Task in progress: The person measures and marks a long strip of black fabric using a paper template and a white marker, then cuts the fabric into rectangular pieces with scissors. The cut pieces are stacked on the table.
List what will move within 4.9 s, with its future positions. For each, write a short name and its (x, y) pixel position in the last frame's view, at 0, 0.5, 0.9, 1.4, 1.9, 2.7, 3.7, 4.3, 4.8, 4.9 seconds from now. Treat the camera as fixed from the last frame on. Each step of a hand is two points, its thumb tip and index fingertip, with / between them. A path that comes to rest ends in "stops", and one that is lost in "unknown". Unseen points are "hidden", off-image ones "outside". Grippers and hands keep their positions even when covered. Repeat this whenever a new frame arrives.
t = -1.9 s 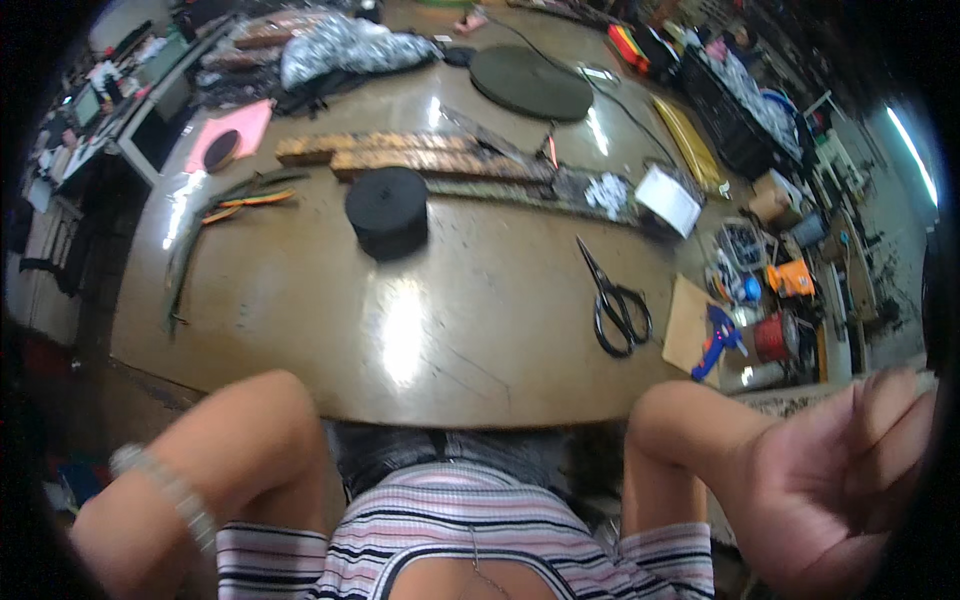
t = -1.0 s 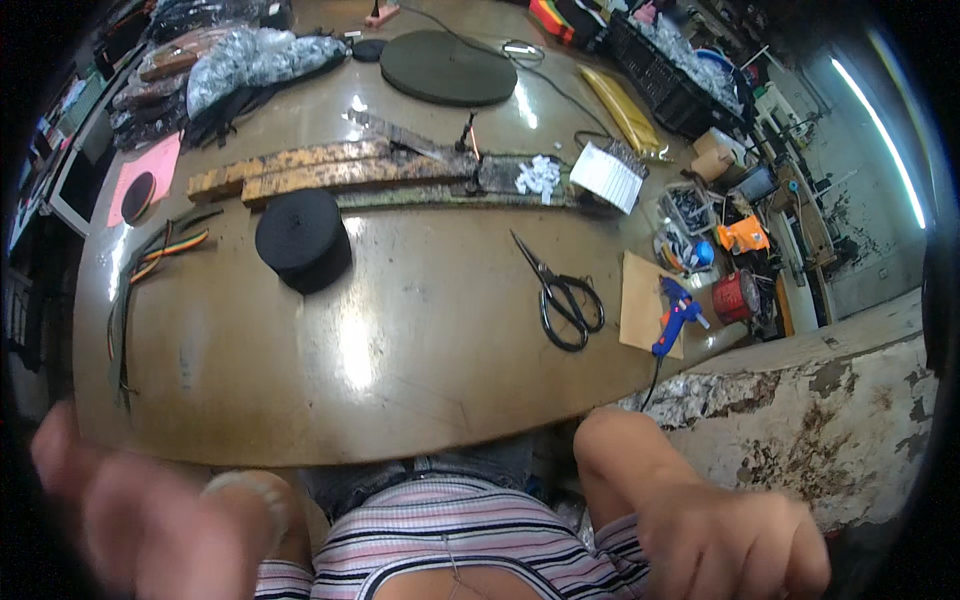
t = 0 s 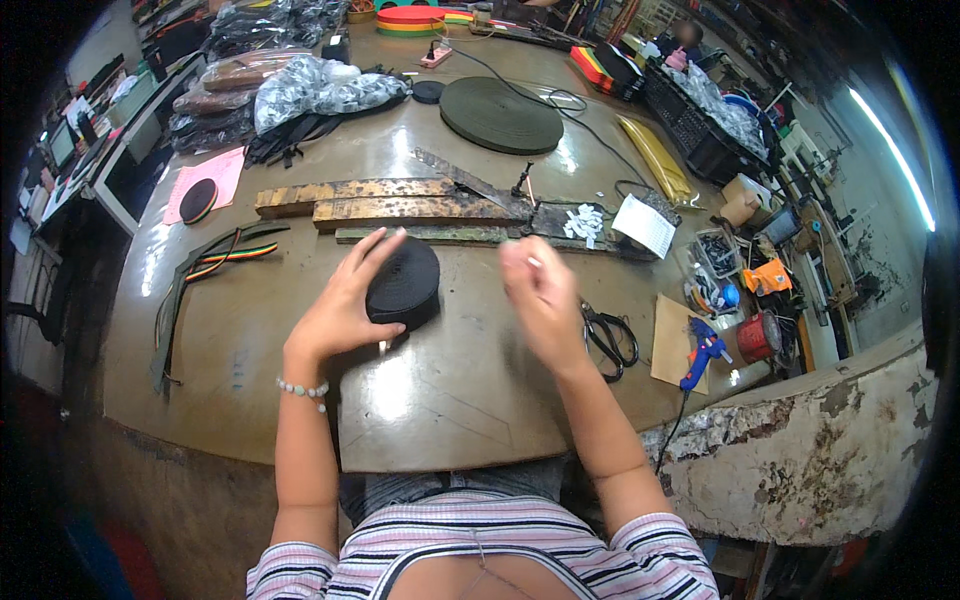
roll of wide black fabric strip: (401, 282) (428, 298) (432, 291) (449, 293) (459, 304) (470, 304) (454, 286) stops
small white marker: (534, 262) (485, 279) (484, 313) hidden hidden hidden (697, 219) hidden hidden hidden
left hand: (399, 330)/(393, 231) (422, 278)/(406, 246) (426, 266)/(407, 256) (453, 298)/(422, 263) (464, 328)/(438, 274) (466, 347)/(451, 282) (447, 328)/(438, 270) (456, 331)/(443, 273) stops
right hand: (488, 276)/(514, 287) (437, 303)/(471, 289) (453, 297)/(475, 312) (472, 343)/(467, 329) (650, 203)/(665, 217) (646, 213)/(644, 212) (679, 198)/(682, 225) unknown

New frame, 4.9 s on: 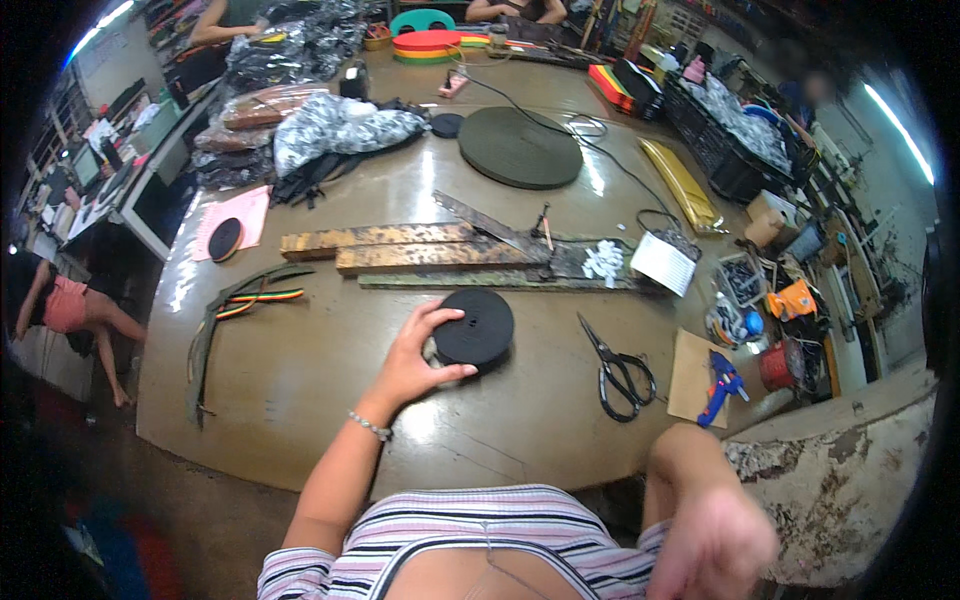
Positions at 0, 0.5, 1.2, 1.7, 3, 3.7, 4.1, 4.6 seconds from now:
roll of wide black fabric strip: (474, 330) (457, 336) (466, 333) (342, 321) (308, 308) stops
yellow plastic envelope of templates: (679, 186) (679, 186) (694, 172) (757, 137) (454, 424) (443, 400) stops
left hand: (470, 373)/(456, 315) (449, 378)/(433, 317) (485, 378)/(482, 316) (370, 345)/(360, 275) (410, 411)/(426, 368) (401, 378)/(417, 344) (399, 365)/(416, 341) (399, 365)/(415, 342)
right hand: outside (716, 228)/(713, 232) (727, 188)/(732, 193) (808, 155)/(812, 164) (608, 379)/(615, 417) (497, 440)/(495, 432) (483, 441)/(499, 439) (482, 431)/(502, 430)

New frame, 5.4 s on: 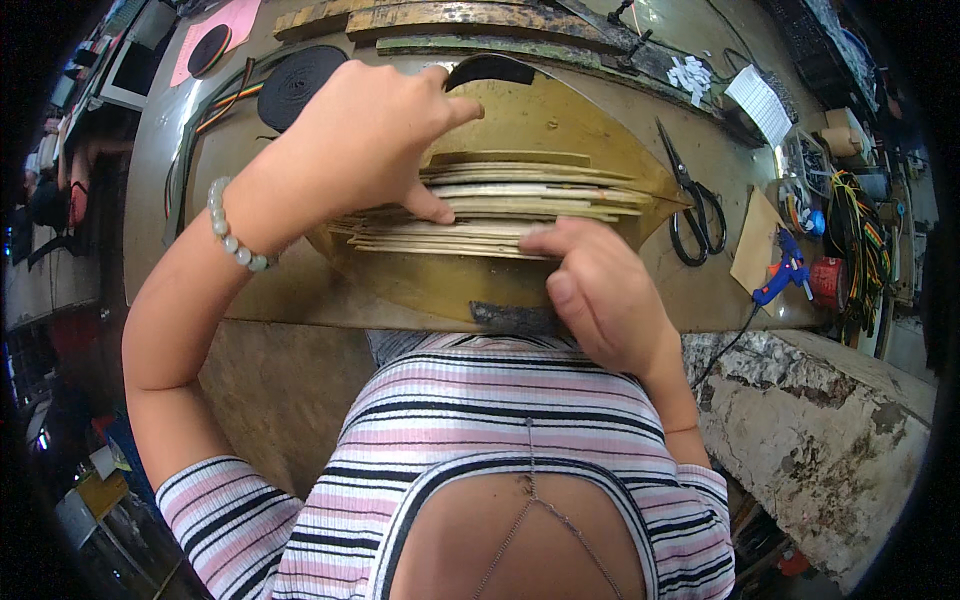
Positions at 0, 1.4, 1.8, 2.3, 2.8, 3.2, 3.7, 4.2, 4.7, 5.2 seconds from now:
roll of wide black fabric strip: (300, 85) (300, 85) (300, 85) (300, 85) (330, 93) (405, 149) (494, 164) (529, 175) (581, 169) (572, 177)
yellow plastic envelope of templates: (495, 202) (489, 208) (513, 202) (755, 25) (818, 43) (774, 59) stops
left hand: (430, 208)/(474, 106) (441, 188)/(478, 106) (468, 193)/(549, 118) (135, 110)/(176, 64) (362, 100)/(334, 56) (442, 173)/(434, 104) (475, 212)/(464, 108) (476, 203)/(490, 124) (518, 184)/(533, 138) (510, 185)/(519, 147)
right hand: (548, 275)/(538, 252) (519, 294)/(511, 258) (572, 238)/(574, 215) (845, 59)/(853, 51) (831, 41)/(834, 34) unknown

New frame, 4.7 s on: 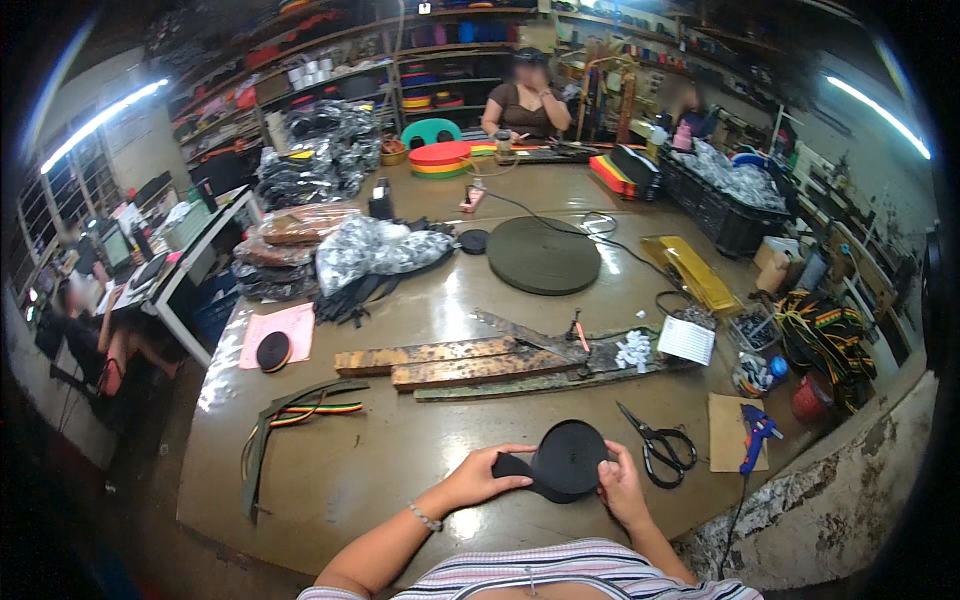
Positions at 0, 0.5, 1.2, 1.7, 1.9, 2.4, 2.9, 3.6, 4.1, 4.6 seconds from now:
roll of wide black fabric strip: (570, 459) (566, 466) (566, 469) (548, 470) (546, 471) (545, 471) (550, 469) (538, 448) stops
black scissors: (658, 446) (658, 446) (658, 446) (658, 446) (651, 438) (655, 438) (654, 381) stops
left hand: (528, 482)/(533, 448) (523, 484)/(525, 455) (513, 465)/(514, 451) (462, 424)/(457, 417) (460, 424)/(455, 415) (463, 425)/(457, 416) (469, 430)/(464, 426) (299, 499)/(308, 509) (231, 532)/(238, 526) (224, 528)/(214, 524)
right hand: (596, 464)/(600, 445) (595, 467)/(599, 461) (592, 481)/(597, 469) (637, 454)/(648, 442) (645, 460)/(668, 446) (653, 452)/(670, 443) (652, 378)/(668, 368) (548, 479)/(547, 457) (515, 480)/(528, 447) (535, 495)/(532, 427)

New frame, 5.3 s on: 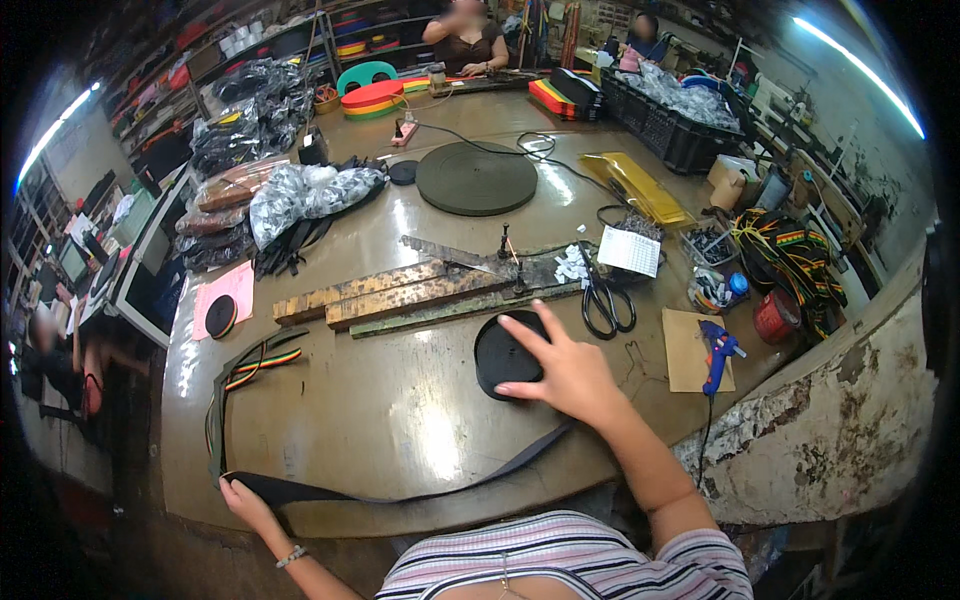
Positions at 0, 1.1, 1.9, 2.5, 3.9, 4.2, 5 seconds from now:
roll of wide black fabric strip: (513, 355) (555, 377) (548, 389) (621, 359) (629, 350) (625, 355) (603, 366)
white paper template marked #5-6: hidden (540, 204) (394, 398) (411, 382) (429, 455) (437, 450) (467, 456)
white paper template marked #7-8: hidden (529, 220) (379, 367) (373, 378) stops
left hand: (229, 479)/(219, 472) (233, 498)/(225, 490) (341, 468)/(334, 452) (396, 409)/(373, 362) (434, 483)/(430, 443) (448, 477)/(444, 438) (392, 466)/(361, 447)
right hand: (504, 395)/(510, 325) (555, 239)/(564, 210) (441, 435)/(440, 390) (613, 359)/(632, 313) (561, 410)/(565, 397) (557, 430)/(556, 404) (556, 462)/(544, 427)

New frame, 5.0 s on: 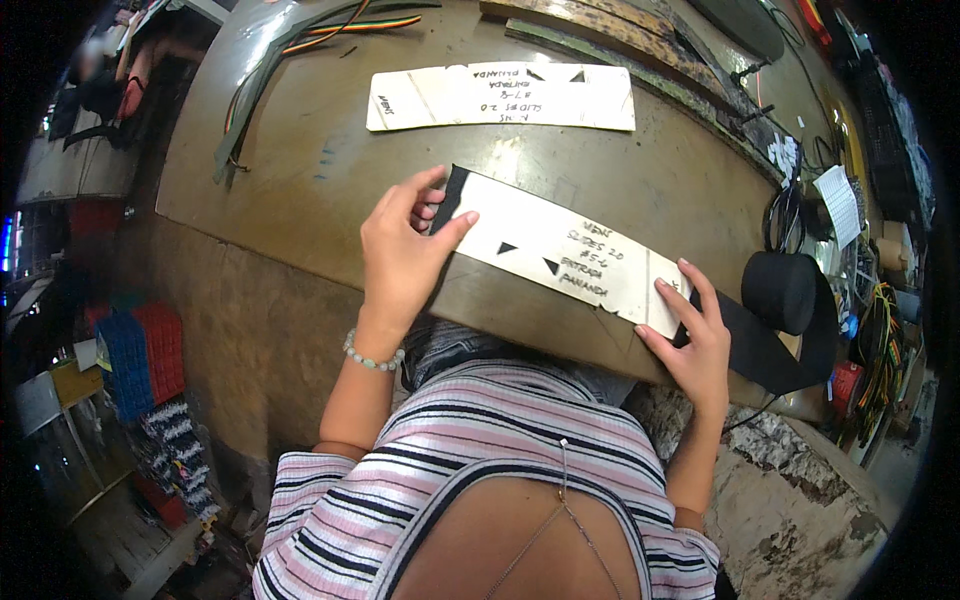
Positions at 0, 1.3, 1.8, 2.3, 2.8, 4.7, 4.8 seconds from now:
small white marker: hidden (765, 316) (571, 262) hidden hidden (610, 335) (610, 335)
left hand: (468, 217)/(439, 172) (572, 354)/(589, 281) (572, 358)/(571, 287) (574, 359)/(576, 285) (567, 352)/(577, 280) (559, 354)/(579, 282) (559, 355)/(579, 282)
right hand: (645, 330)/(664, 285) (740, 267)/(738, 265) (562, 271)/(559, 247) (547, 270)/(538, 249) (492, 258)/(497, 250) (593, 315)/(603, 318) (594, 314)/(604, 318)

